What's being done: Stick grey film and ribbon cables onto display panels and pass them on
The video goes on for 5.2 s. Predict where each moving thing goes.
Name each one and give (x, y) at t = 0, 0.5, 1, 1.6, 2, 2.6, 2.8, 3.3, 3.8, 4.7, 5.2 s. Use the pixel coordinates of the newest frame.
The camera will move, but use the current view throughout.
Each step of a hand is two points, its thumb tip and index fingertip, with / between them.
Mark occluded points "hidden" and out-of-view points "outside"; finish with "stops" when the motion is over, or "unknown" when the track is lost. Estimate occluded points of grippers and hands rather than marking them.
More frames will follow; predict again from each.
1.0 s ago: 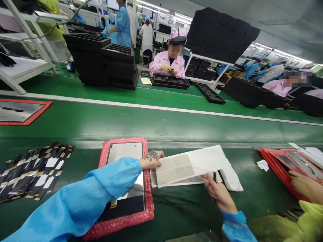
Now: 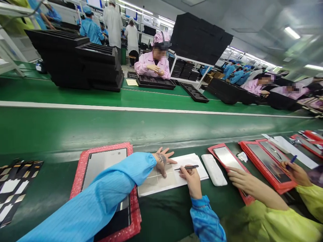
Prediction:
black tweezers: (188, 167) (188, 169) (188, 169) (187, 167) (180, 202) (173, 196) (155, 203) (152, 206) (152, 212) stops
grey film piece: hidden hidden hidden hidden (152, 193) (122, 217) outside (84, 238) (105, 223) (108, 220) (108, 220)
left hand: (165, 176)/(177, 163) (165, 180)/(177, 163) (166, 182)/(177, 163) (169, 180)/(178, 164) (172, 167)/(177, 164) (114, 194)/(110, 206) (95, 212)/(96, 226) (94, 227)/(88, 241) (97, 225)/outside (98, 223)/outside (98, 226)/(95, 237)
right hand: (181, 165)/(185, 166) (181, 165)/(182, 167) (180, 165)/(182, 167) (180, 164)/(181, 167) (171, 200)/(176, 196) (160, 197)/(167, 192) (142, 208)/(153, 200) (141, 208)/(148, 204) (141, 213)/(145, 211) stops

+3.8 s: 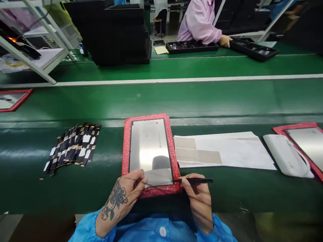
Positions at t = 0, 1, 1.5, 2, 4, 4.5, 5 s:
black tweezers: (195, 181) (195, 180) (195, 180) (195, 181) hidden hidden (157, 171)
black ribbon cable: hidden hidden hidden hidden hidden (126, 151) (145, 159)
grey film piece: (158, 177) (160, 176) (159, 176) (158, 176) (145, 179) stops
left hand: (146, 177)/(141, 188) (146, 176)/(142, 187) (146, 178)/(144, 185) (142, 181)/(138, 185) (70, 148)/(63, 158) (117, 171)/(121, 176) (140, 172)/(146, 166)

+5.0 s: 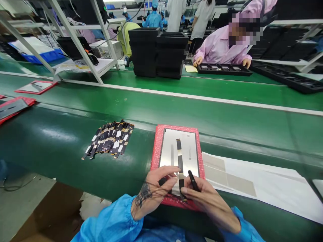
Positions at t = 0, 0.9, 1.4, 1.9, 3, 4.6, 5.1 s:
black tweezers: (194, 182) (181, 177) (180, 177) (179, 178) (214, 185) hidden (256, 177)
black ribbon cable: (180, 167) (177, 154) (179, 152) (178, 152) (175, 159) (178, 97) (178, 97)
display panel on red bubble wrap: (178, 161) (178, 161) (178, 161) (178, 161) (180, 163) (124, 103) (124, 103)
grey film piece: (181, 189) (181, 189) (181, 189) (181, 189) (187, 187) (110, 103) (110, 103)
left hand: (175, 178)/(179, 173) (162, 188)/(169, 186) (160, 188)/(168, 186) (161, 187)/(169, 186) (153, 172)/(152, 170) (169, 103)/(169, 102) (222, 183)/(230, 163)
right hand: (181, 186)/(186, 192) (172, 175)/(176, 186) (171, 175)/(173, 184) (171, 176)/(172, 184) (200, 176)/(201, 178) unknown

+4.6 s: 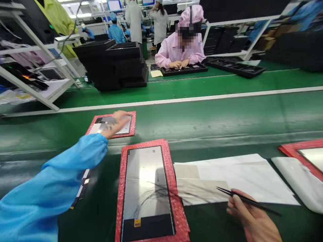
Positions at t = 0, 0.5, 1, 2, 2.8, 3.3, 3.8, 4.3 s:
black tweezers: hidden (225, 179) (223, 179) (240, 233) outside (202, 240) (201, 232) (201, 233)
white backing sheet with grey films: (231, 182) (231, 182) (231, 182) (224, 180) (224, 189) stops
grey film piece: hidden hidden hidden (185, 211) outside (156, 241) (156, 223) (157, 223)
left hand: (131, 118)/(131, 117) (199, 194)/(204, 166) (198, 194)/(204, 165) (193, 178)/(206, 171) outside/(136, 240) outside/(135, 241) (136, 233)/outside (139, 230)/(140, 238)

